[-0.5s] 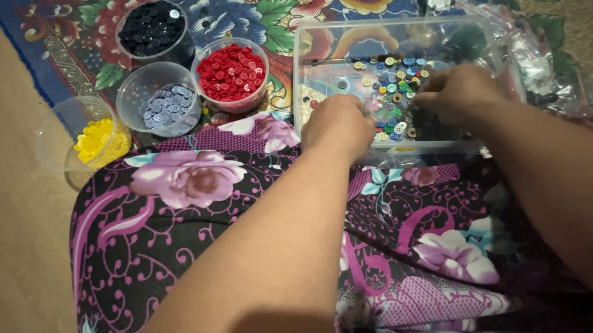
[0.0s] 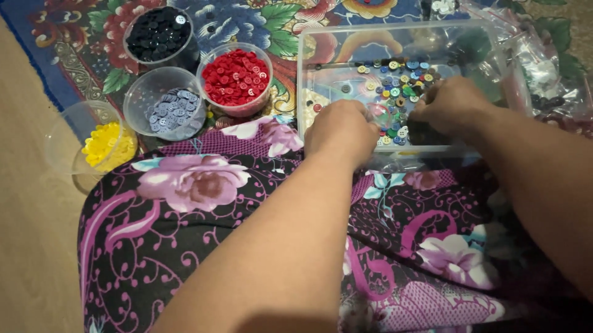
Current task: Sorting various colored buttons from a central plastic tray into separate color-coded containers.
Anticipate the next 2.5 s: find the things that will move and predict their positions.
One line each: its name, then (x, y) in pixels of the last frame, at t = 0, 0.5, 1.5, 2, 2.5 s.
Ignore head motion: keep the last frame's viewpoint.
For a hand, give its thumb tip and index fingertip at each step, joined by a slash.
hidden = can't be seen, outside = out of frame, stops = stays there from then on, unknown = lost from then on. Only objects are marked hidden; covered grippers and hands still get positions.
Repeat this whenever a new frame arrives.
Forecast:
right hand: (416, 116)/(426, 115) (401, 104)/(405, 104) (406, 122)/(406, 115) (405, 127)/(405, 120) (399, 97)/(400, 94)

